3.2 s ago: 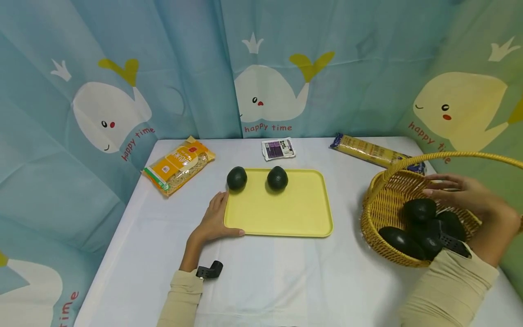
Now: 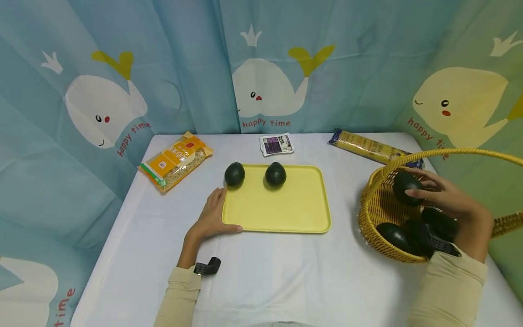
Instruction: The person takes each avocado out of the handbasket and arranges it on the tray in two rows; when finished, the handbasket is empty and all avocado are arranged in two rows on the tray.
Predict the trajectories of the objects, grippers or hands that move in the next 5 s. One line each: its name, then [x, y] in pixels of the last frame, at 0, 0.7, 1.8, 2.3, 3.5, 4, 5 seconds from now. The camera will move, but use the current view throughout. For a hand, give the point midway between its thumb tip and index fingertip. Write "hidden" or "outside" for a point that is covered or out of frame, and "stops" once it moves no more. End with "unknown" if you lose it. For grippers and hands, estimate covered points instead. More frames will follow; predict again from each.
dark green avocado: [409, 188] [416, 184] [412, 203] [395, 202] [325, 191] [316, 182] [311, 175]
right hand: [418, 180] [430, 178] [425, 195] [407, 195] [333, 183] [322, 175] [317, 167]

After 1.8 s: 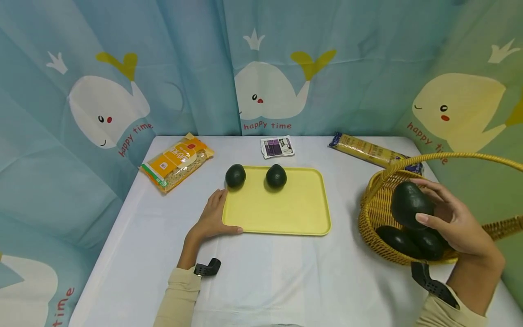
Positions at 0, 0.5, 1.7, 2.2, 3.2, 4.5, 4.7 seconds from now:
dark green avocado: [412, 205] [395, 204] [326, 193] [316, 184] [312, 177] stops
right hand: [425, 197] [407, 198] [334, 185] [322, 177] [318, 169] [318, 171] [318, 173]

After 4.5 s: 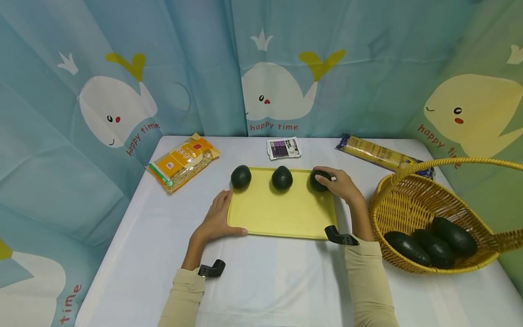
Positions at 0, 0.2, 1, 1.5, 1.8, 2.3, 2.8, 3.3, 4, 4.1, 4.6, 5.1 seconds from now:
right hand: [325, 173] [325, 176] [326, 174] [328, 174] [329, 174] [330, 174] [334, 172] [338, 176] [375, 215] [384, 217] [409, 215] [407, 216]

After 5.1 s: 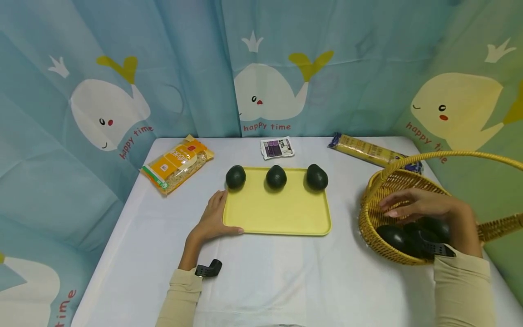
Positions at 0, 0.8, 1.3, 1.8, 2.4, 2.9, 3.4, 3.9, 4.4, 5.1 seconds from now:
dark green avocado: [398, 240] [398, 240] [397, 240] [396, 237] [393, 235] [387, 229] [384, 227] [388, 223] [392, 217] [399, 206]
right hand: [397, 210] [394, 218] [394, 228] [393, 226] [390, 228] [386, 219] [388, 220] [390, 221] [395, 213] [401, 198]

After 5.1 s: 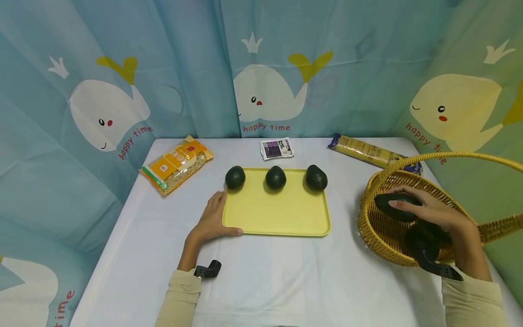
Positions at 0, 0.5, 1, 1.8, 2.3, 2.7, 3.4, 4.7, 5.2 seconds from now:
dark green avocado: [398, 206] [400, 206] [402, 206] [399, 201] [394, 206] [388, 209] [351, 219] [252, 213] [238, 212]
right hand: [401, 199] [403, 192] [404, 193] [406, 194] [404, 198] [399, 201] [362, 211] [259, 207] [244, 207]

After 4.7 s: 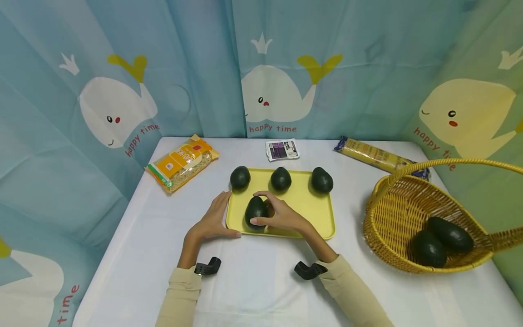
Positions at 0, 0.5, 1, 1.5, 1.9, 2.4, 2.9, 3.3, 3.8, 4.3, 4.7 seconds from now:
dark green avocado: [257, 213] [243, 212] [238, 212] [236, 213] stops
right hand: [263, 208] [249, 207] [245, 205] [243, 206] [244, 206] [243, 206] [244, 205] [245, 205] [246, 204] [247, 204] [251, 202]

